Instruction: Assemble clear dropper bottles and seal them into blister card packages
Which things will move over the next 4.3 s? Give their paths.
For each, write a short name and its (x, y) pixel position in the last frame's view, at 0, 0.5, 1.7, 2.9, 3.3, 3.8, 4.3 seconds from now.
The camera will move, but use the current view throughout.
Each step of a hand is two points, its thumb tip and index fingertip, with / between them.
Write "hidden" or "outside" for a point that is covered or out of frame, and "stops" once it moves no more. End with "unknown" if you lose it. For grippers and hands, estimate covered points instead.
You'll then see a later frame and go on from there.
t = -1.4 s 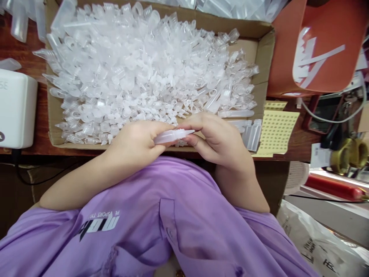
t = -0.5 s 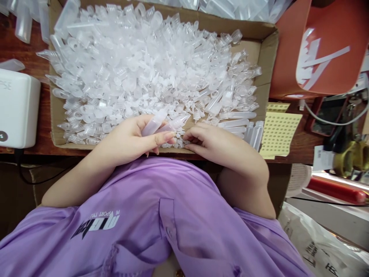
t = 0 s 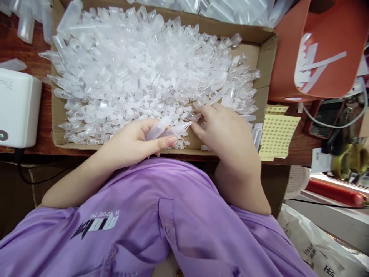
pair of clear dropper bottles: (165, 129) (164, 129) (183, 138) (178, 153) (176, 152) (202, 149) (228, 136)
clear pointed bottle cap: hidden (207, 112) (196, 136) (189, 151) (200, 151) (223, 151) hidden
left hand: (182, 140)/(172, 142) (179, 140)/(173, 140) (168, 143)/(178, 133) (179, 162)/(171, 164) (179, 158)/(169, 163) (201, 168)/(202, 160) outside
right hand: (192, 120)/(192, 116) (197, 121)/(201, 112) (174, 151)/(187, 119) (183, 168)/(181, 147) (179, 158)/(184, 145) (176, 169)/(164, 126) (200, 135)/(189, 125)

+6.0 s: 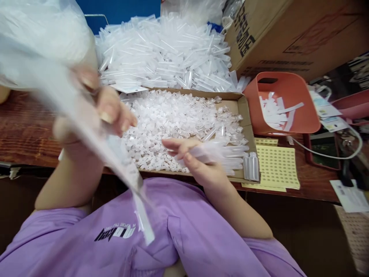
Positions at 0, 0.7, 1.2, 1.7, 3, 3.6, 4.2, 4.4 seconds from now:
pair of clear dropper bottles: (206, 152) (198, 154) (176, 167) (178, 173) (176, 174) hidden hidden hidden
clear package with printed card: hidden (169, 125) (158, 113) hidden (167, 135) (169, 138) stops
right hand: (182, 156)/(177, 158) (181, 153)/(184, 156) (161, 181)/(167, 185) (168, 173)/(161, 166) (176, 180)/(181, 142) (177, 175)/(180, 140) (177, 172)/(182, 143) (176, 174)/(184, 141)

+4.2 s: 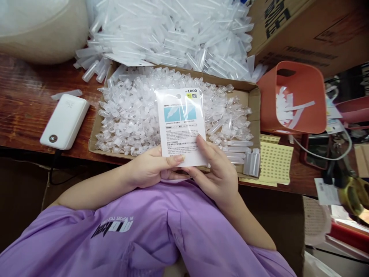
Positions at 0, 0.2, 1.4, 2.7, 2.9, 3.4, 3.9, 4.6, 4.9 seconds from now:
clear package with printed card: (182, 129) (181, 128) (177, 134) (190, 167) (193, 167) (190, 164) (193, 160) (197, 160) (196, 158)
white adhesive backing strip: hidden hidden hidden (184, 209) (185, 208) (185, 205) (182, 200) (186, 204) (188, 206)
left hand: (188, 157)/(194, 148) (185, 153)/(192, 146) (190, 153)/(192, 141) (188, 195)/(186, 179) (190, 193)/(189, 178) (189, 193)/(188, 182) (182, 185)/(186, 175) (192, 189)/(196, 175) (187, 184)/(189, 175)
right hand: (184, 166)/(199, 134) (181, 167)/(199, 131) (196, 161)/(197, 148) (199, 197)/(208, 186) (196, 196)/(203, 191) (196, 192)/(204, 185) (196, 189)/(200, 184) (181, 197)/(179, 197) (191, 211)/(189, 214)

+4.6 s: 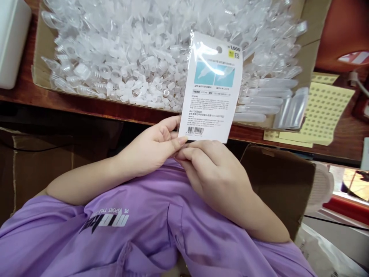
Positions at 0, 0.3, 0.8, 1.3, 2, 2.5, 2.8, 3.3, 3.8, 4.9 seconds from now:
clear package with printed card: (212, 89) (210, 86) (200, 90) (204, 96) (210, 87) (210, 89) (205, 88) (205, 85) (205, 85) (213, 84)
white adhesive backing strip: (188, 163) (190, 165) (318, 133) outside hidden hidden hidden hidden hidden hidden
left hand: (199, 137)/(207, 119) (191, 133)/(195, 122) (184, 131)/(188, 117) (194, 131)/(196, 119) (191, 127)/(203, 118) (193, 129)/(211, 121) (194, 150)/(192, 142) (187, 145)/(191, 138) (188, 146)/(192, 140) (188, 146)/(182, 146)
right hand: (181, 155)/(178, 155) (195, 172)/(192, 176) outside unknown

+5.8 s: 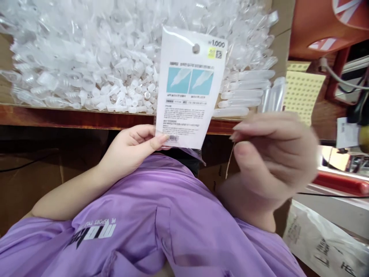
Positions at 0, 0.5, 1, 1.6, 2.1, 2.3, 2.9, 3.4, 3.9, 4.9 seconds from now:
clear package with printed card: (189, 91) (182, 96) (165, 99) (166, 109) (168, 120) (170, 123) (181, 135) hidden hidden hidden
slim clear bottle: (230, 112) (230, 112) (230, 112) (230, 112) (230, 112) (230, 112) (230, 112) (230, 112) (230, 112) (215, 106)
left hand: (174, 135)/(174, 135) (176, 145)/(179, 138) (165, 145)/(168, 147) (151, 142)/(153, 156) (167, 157)/(164, 142) (173, 166)/(172, 146) (165, 149)/(170, 155) (153, 114)/(162, 113) (115, 35)/(137, 45) unknown

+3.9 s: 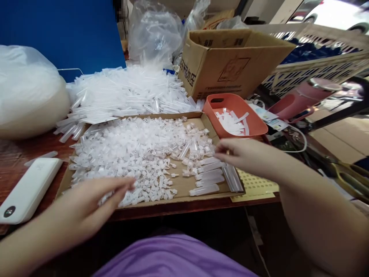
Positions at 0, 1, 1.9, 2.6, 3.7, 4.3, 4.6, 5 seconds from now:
wide clear bottle: hidden (160, 140) (160, 236) (169, 245) (171, 247) (166, 233) (171, 235) (173, 237)
slim clear bottle: (204, 190) (192, 192) (152, 234) (160, 239) (162, 244) (158, 229) (163, 232) (167, 236)
small white dropper tip: hidden hidden hidden (172, 223) (175, 232) (172, 216) (178, 223) hidden
small white dropper tip: hidden hidden hidden hidden hidden (172, 188) (167, 216) (168, 223)
left hand: (129, 187)/(138, 180) (166, 151)/(169, 143) (166, 242)/(171, 233) (173, 257)/(174, 259) (179, 260)/(172, 263) (173, 238)/(177, 238) (175, 243)/(174, 248) (179, 246)/(172, 255)
right hand: (214, 155)/(218, 158) (198, 191)/(193, 195) (176, 178)/(175, 175) (176, 217)/(171, 224) (180, 231)/(180, 241) (178, 193)/(178, 196) (169, 217)/(171, 215) (170, 223)/(172, 229)

